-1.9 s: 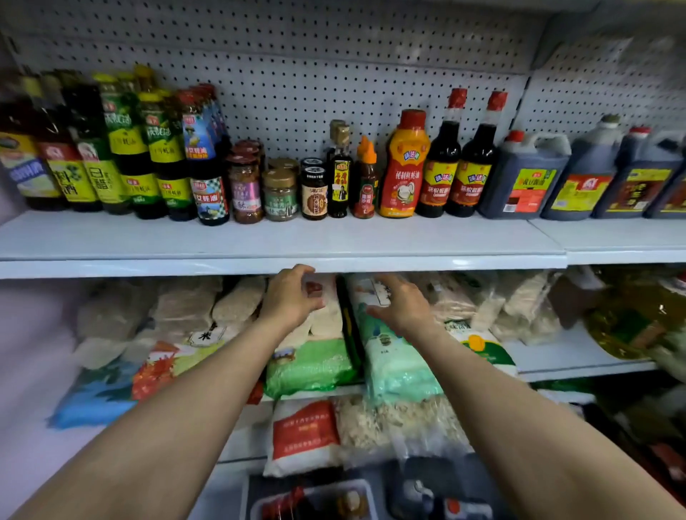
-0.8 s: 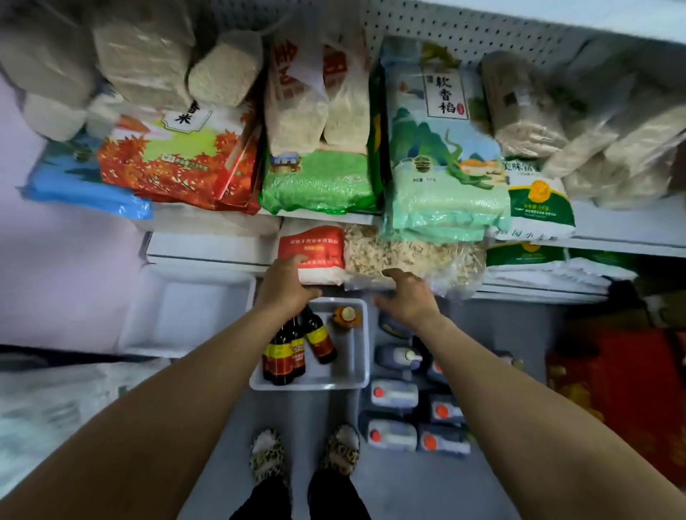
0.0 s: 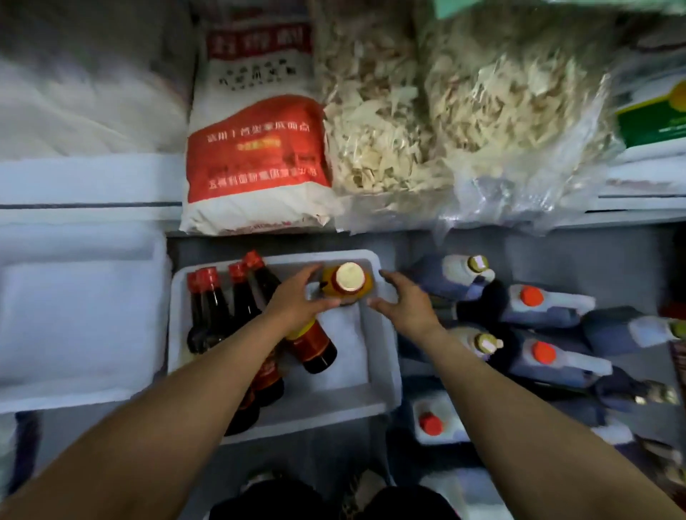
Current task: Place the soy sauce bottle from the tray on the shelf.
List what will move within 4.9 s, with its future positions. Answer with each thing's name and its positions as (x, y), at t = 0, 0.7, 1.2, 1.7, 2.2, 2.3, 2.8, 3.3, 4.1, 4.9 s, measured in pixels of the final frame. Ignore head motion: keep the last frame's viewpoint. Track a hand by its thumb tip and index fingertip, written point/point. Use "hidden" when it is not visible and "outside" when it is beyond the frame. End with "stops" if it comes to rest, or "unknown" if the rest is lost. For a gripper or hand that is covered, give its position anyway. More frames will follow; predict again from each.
orange oyster sauce bottle: (347, 283) (331, 292) hidden hidden hidden hidden hidden hidden hidden hidden
left hand: (342, 301)/(323, 264) (345, 281)/(337, 261) (377, 223)/(341, 205) unknown
right hand: (367, 301)/(381, 275) (358, 283)/(362, 263) (405, 258)/(402, 251) unknown

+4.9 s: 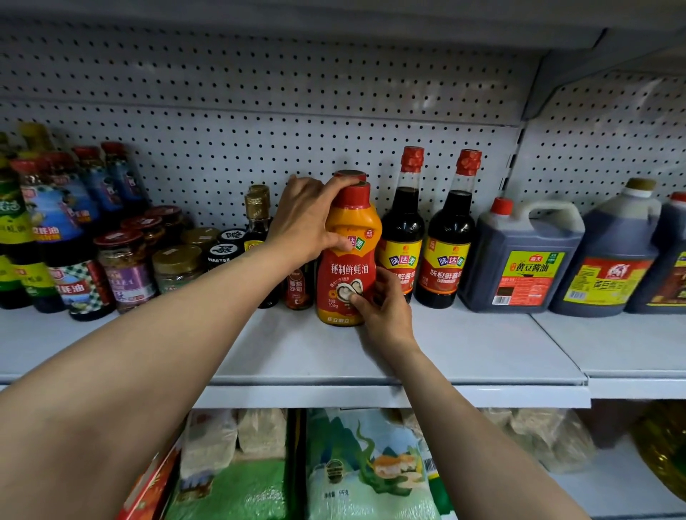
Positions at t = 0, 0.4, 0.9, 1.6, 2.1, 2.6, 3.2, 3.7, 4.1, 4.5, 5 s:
orange oyster sauce bottle: (348, 258) (345, 251) (344, 245) stops
left hand: (353, 247)/(348, 178) (350, 239)/(345, 174) (346, 233)/(340, 170) (349, 234)/(340, 172) (350, 232)/(341, 167) (288, 272)/(281, 198) outside/(158, 442) outside outside outside outside
right hand: (351, 296)/(370, 269) (347, 287)/(365, 272) (346, 278)/(361, 274) (347, 276)/(362, 273) (347, 276)/(360, 272) (348, 304)/(372, 288) outside/(278, 441) outside outside outside outside

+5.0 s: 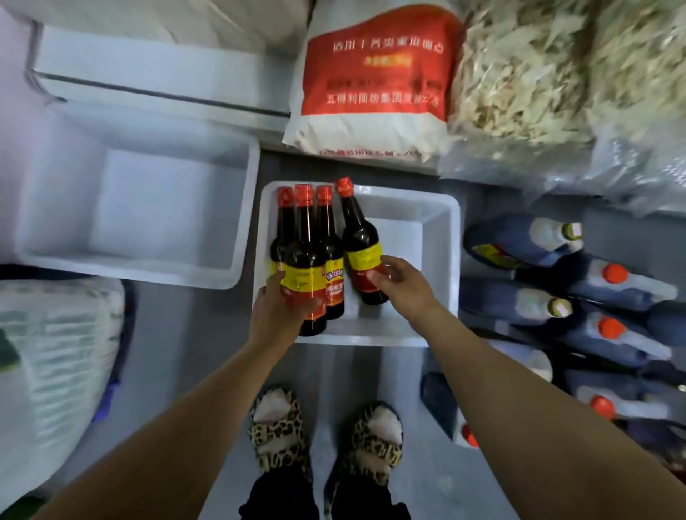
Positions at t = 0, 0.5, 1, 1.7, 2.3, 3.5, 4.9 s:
red-capped soy sauce bottle: (363, 252) (363, 244) (387, 286) hidden hidden hidden hidden
right hand: (368, 274)/(379, 260) (350, 270)/(375, 240) (374, 313)/(403, 284) unknown

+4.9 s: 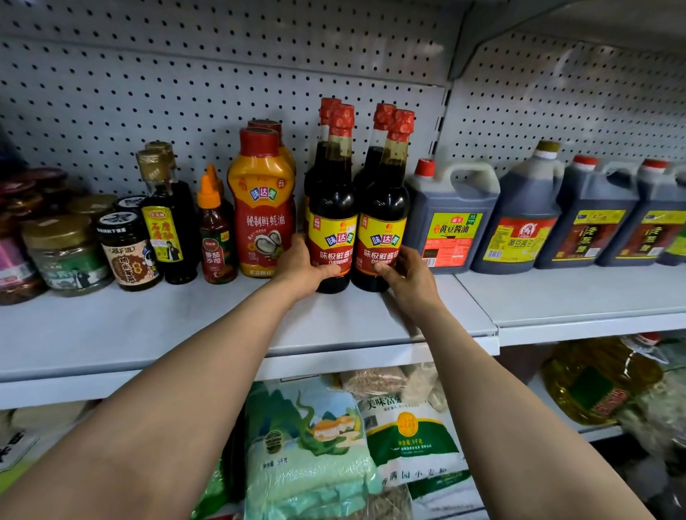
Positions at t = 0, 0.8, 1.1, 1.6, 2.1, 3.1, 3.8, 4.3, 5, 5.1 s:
red-capped soy sauce bottle: (332, 214) (330, 211) (331, 194) stops
red-capped soy sauce bottle: (383, 217) (377, 212) (376, 199) stops
red-capped soy sauce bottle: (317, 180) (315, 168) (322, 133) stops
red-capped soy sauce bottle: (368, 177) (365, 167) (375, 136) stops
left hand: (340, 266)/(311, 236) (331, 263)/(307, 250) (275, 297)/(246, 268) (54, 478)/(43, 424) outside outside outside outside outside outside
right hand: (377, 265)/(395, 247) (371, 259)/(387, 245) (346, 301)/(377, 274) (160, 484)/(196, 407) outside outside outside outside outside outside

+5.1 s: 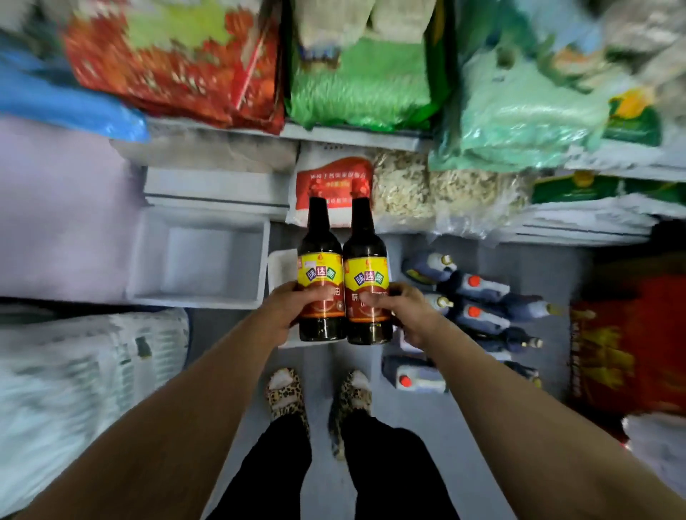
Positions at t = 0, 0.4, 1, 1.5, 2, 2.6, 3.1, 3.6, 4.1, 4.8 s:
red-capped soy sauce bottle: (320, 273) (473, 171) hidden hidden outside outside outside outside outside outside
red-capped soy sauce bottle: (367, 276) (592, 192) hidden hidden outside outside outside outside outside outside
left hand: (338, 296)/(327, 287) (516, 231)/(478, 195) unknown
right hand: (359, 301)/(370, 291) (577, 264)/(556, 216) unknown

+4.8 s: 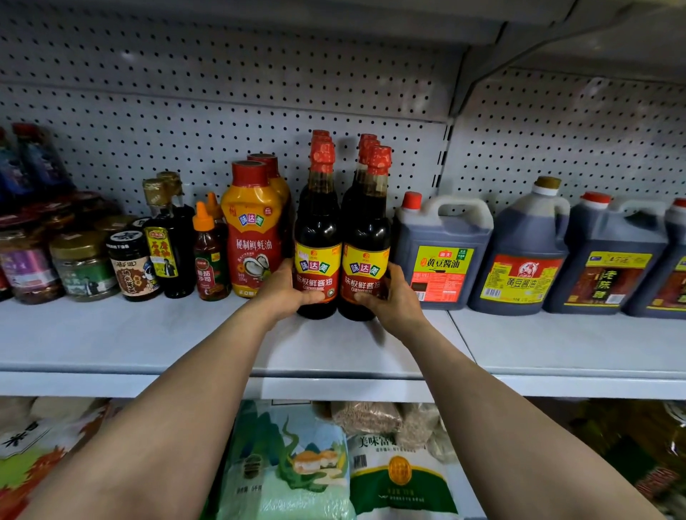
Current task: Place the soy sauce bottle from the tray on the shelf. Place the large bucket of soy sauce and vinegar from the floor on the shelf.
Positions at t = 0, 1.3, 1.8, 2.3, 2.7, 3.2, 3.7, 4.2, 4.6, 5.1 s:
red-capped soy sauce bottle: (322, 195) (314, 196) (301, 193) hidden hidden hidden hidden hidden hidden hidden
red-capped soy sauce bottle: (318, 247) (319, 245) (316, 245) (317, 266) (317, 266) hidden hidden hidden hidden hidden
red-capped soy sauce bottle: (319, 137) (316, 144) (294, 172) hidden hidden hidden hidden hidden hidden hidden
red-capped soy sauce bottle: (366, 143) (362, 141) (345, 152) hidden hidden hidden hidden hidden hidden hidden
left hand: (327, 295)/(307, 261) (328, 290)/(306, 260) (319, 294)/(291, 260) outside/(254, 497) outside unknown
right hand: (356, 296)/(377, 266) (356, 290)/(373, 276) (374, 322)/(396, 273) outside/(443, 453) outside outside outside outside outside outside

